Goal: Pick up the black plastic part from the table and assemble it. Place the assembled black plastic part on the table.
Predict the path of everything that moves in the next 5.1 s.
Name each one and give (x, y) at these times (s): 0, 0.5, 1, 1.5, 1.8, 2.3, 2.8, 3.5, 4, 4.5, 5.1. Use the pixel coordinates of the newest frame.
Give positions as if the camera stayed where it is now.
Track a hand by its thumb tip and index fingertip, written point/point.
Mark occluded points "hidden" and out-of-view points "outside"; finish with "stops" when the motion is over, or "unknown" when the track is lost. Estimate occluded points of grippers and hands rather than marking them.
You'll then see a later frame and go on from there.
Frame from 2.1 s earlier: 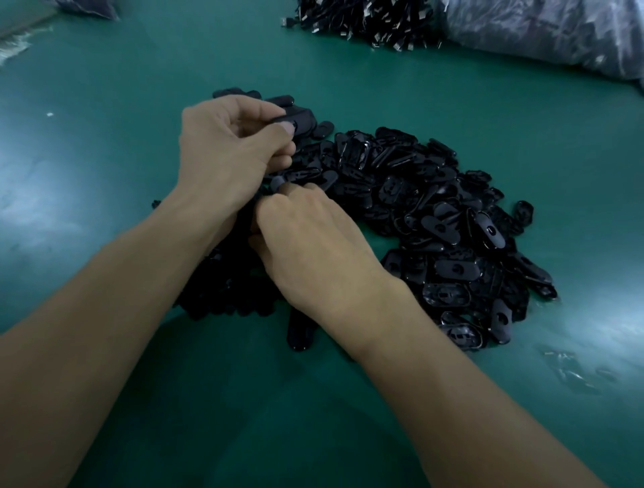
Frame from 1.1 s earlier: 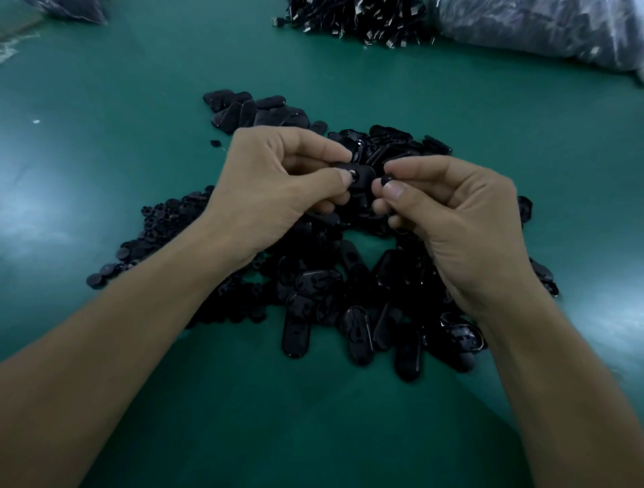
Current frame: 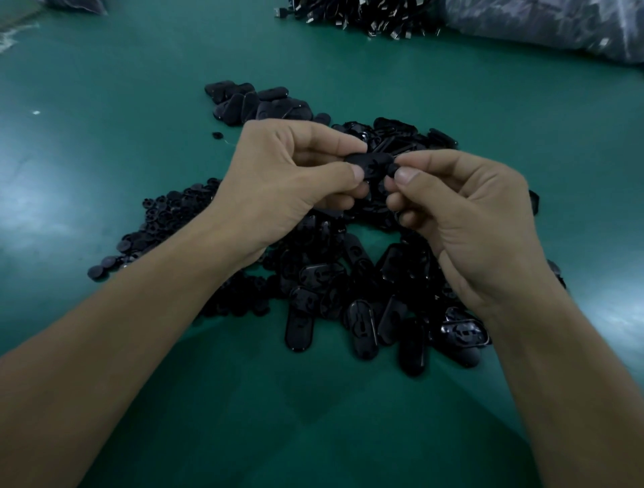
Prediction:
black oval plastic shell: (367, 165) (372, 174) (374, 179) (370, 186) (367, 180) (367, 188) (367, 189) (367, 190) (365, 191) (328, 128) hidden
small black round button: (393, 169) (382, 176) (380, 181) hidden hidden hidden hidden hidden hidden hidden hidden
left hand: (358, 177)/(362, 155) (367, 188)/(371, 165) (367, 193)/(375, 171) (374, 195)/(378, 177) (364, 190)/(371, 175) (370, 202)/(367, 184) (365, 198)/(368, 183) (370, 199)/(370, 184) (366, 198)/(363, 184) (323, 131)/(314, 129) (270, 106)/(278, 121)
right hand: (394, 176)/(396, 167) (383, 176)/(380, 170) (380, 180)/(386, 171) (376, 186)/(393, 186) (377, 181)/(370, 161) (367, 197)/(377, 188) (369, 196)/(373, 187) (371, 198)/(376, 193) (374, 196)/(371, 180) (397, 187)/(393, 163) (374, 213)/(383, 178)

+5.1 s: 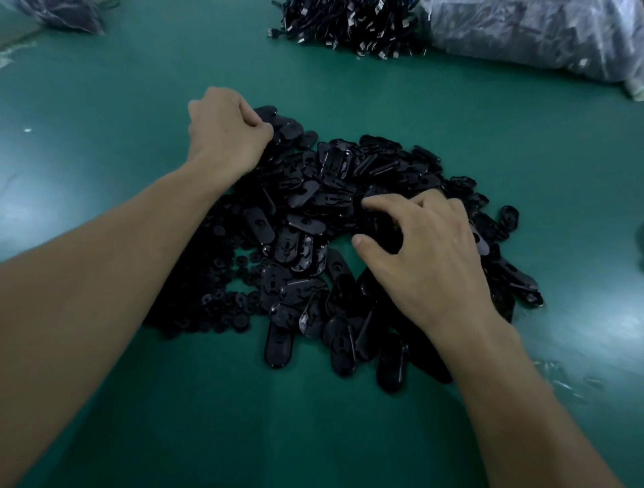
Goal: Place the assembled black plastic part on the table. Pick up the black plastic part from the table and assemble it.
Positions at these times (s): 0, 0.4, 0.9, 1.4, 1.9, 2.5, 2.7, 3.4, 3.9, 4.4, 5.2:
black oval plastic shell: hidden (372, 221) (359, 204) (356, 199) (286, 151) (278, 149) (282, 153) (330, 183) (328, 183) (334, 190) (349, 197)
small black round button: hidden hidden hidden hidden hidden hidden hidden (375, 185) (383, 192) (392, 190) (360, 197)
left hand: (258, 124)/(265, 138) (297, 121)/(288, 130) (342, 191)/(347, 193) (340, 187)/(350, 187) (275, 144)/(276, 145) (267, 143)/(261, 136) (272, 148)/(269, 139) (318, 176)/(324, 167) (319, 173)/(322, 165) (323, 183)/(327, 174) (343, 206)/(347, 186)
right hand: (355, 228)/(365, 194) (366, 219)/(367, 215) (375, 190)/(371, 222) (381, 180)/(365, 215) (330, 227)/(331, 220) (238, 257)/(248, 247) (240, 251)/(252, 247) (374, 183)/(374, 172) (384, 193)/(379, 179) (389, 188)/(375, 171) (357, 197)/(364, 188)

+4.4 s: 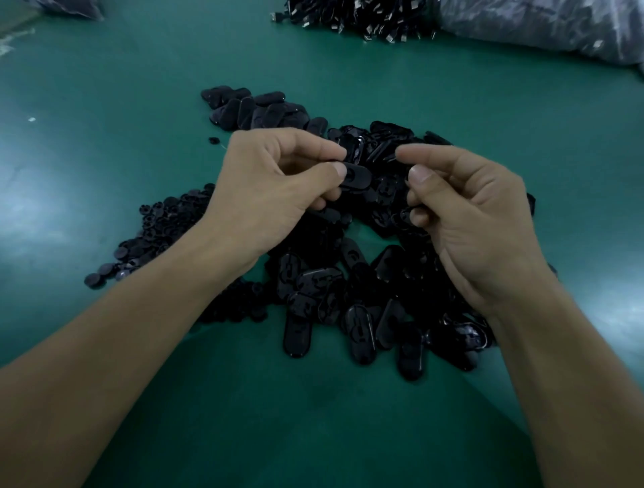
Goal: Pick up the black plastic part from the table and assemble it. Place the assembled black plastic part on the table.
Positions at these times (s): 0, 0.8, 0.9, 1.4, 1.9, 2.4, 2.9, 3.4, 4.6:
black oval plastic shell: (350, 176) (367, 183) (369, 183) (373, 190) (366, 197) (360, 189) (361, 192) (358, 193) (312, 137)
small black round button: (412, 175) (379, 183) hidden hidden hidden hidden hidden hidden hidden
left hand: (339, 169)/(343, 160) (360, 193)/(365, 171) (361, 194)/(366, 171) (366, 202)/(374, 177) (368, 208)/(369, 191) (361, 198)/(362, 185) (362, 203)/(358, 180) (361, 203)/(361, 182) (303, 141)/(302, 133)
right hand: (408, 173)/(394, 155) (375, 183)/(384, 173) (377, 184)/(392, 167) (373, 193)/(401, 184) (369, 198)/(389, 206) (370, 190)/(365, 174) (363, 202)/(372, 188) (363, 199)/(367, 188) (394, 197)/(388, 182)

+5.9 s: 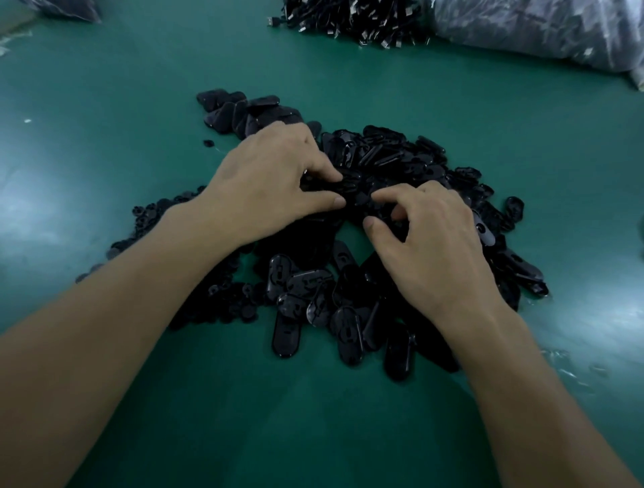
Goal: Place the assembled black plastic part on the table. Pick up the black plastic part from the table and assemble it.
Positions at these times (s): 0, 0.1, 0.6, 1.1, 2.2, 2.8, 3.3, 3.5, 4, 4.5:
black oval plastic shell: hidden (326, 185) (337, 193) (345, 208) (351, 185) (274, 123) (271, 124) (275, 123) (295, 133) (319, 157)
small black round button: hidden hidden hidden hidden hidden hidden hidden hidden (262, 225) (346, 191)
left hand: (345, 194)/(343, 174) (344, 175)/(340, 171) (359, 180)/(352, 198) (362, 192)/(361, 197) (337, 176)/(338, 190) (267, 120)/(266, 126) (257, 107)/(261, 123) (259, 111)/(267, 125) (278, 117)/(285, 119) (309, 155)/(310, 151)
right hand: (368, 211)/(374, 185) (368, 211)/(374, 186) (359, 188)/(365, 157) (348, 207)/(361, 206) (371, 182)/(373, 177) (238, 229)/(249, 214) (233, 219)/(227, 211) (237, 218)/(233, 217) (269, 225)/(257, 227) (347, 196)/(342, 183)

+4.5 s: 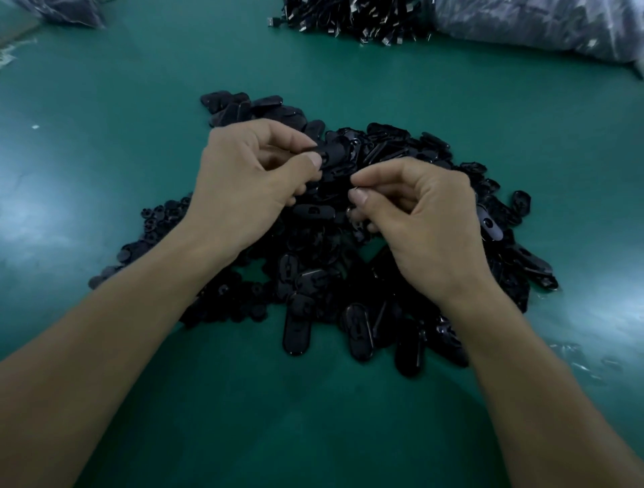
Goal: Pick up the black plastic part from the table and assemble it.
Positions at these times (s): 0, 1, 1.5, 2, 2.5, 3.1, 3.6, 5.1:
black oval plastic shell: (326, 155) (351, 167) (347, 166) (343, 167) (349, 174) (354, 177) (344, 184) (345, 192)
small black round button: (354, 188) (373, 178) (382, 167) (368, 175) (367, 178) hidden hidden hidden
left hand: (316, 153)/(317, 149) (344, 180)/(345, 163) (345, 173)/(344, 157) (336, 174)/(338, 160) (342, 183)/(348, 164) (353, 190)/(359, 174) (346, 188)/(352, 181) (350, 196)/(358, 190)
right hand: (355, 193)/(349, 180) (371, 175)/(386, 162) (380, 174)/(361, 152) (366, 180)/(372, 169) (366, 179)/(372, 171) (360, 182)/(363, 174) (354, 190)/(346, 175) (355, 204)/(358, 190)

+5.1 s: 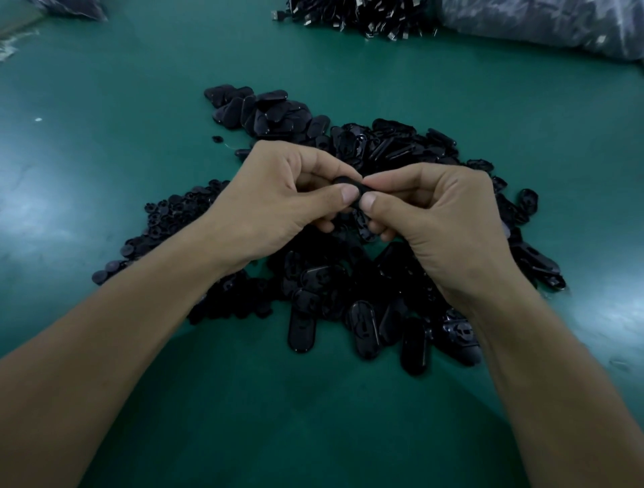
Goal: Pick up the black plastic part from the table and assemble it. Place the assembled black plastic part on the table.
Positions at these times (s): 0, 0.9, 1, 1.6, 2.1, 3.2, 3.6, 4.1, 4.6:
black oval plastic shell: (352, 188) (349, 186) (344, 186) (270, 104) (276, 104) (281, 104) (281, 104) (281, 104) hidden
black oval plastic shell: hidden hidden hidden (319, 208) (319, 208) (363, 173) (365, 179) (296, 127) (284, 113)
left hand: (356, 192)/(364, 186) (354, 186)/(352, 184) (359, 186)/(348, 187) (268, 106)/(271, 97) (290, 110)/(257, 90) (342, 167)/(353, 171) (349, 173)/(352, 168) (294, 137)/(295, 114) (288, 114)/(280, 122)
right hand: (361, 200)/(365, 187) (364, 190)/(358, 175) (367, 187)/(355, 171) (379, 199)/(378, 190) (351, 218)/(358, 188) (381, 171)/(391, 158) (380, 172)/(386, 159) (286, 226)/(280, 218) (248, 232)/(255, 228)

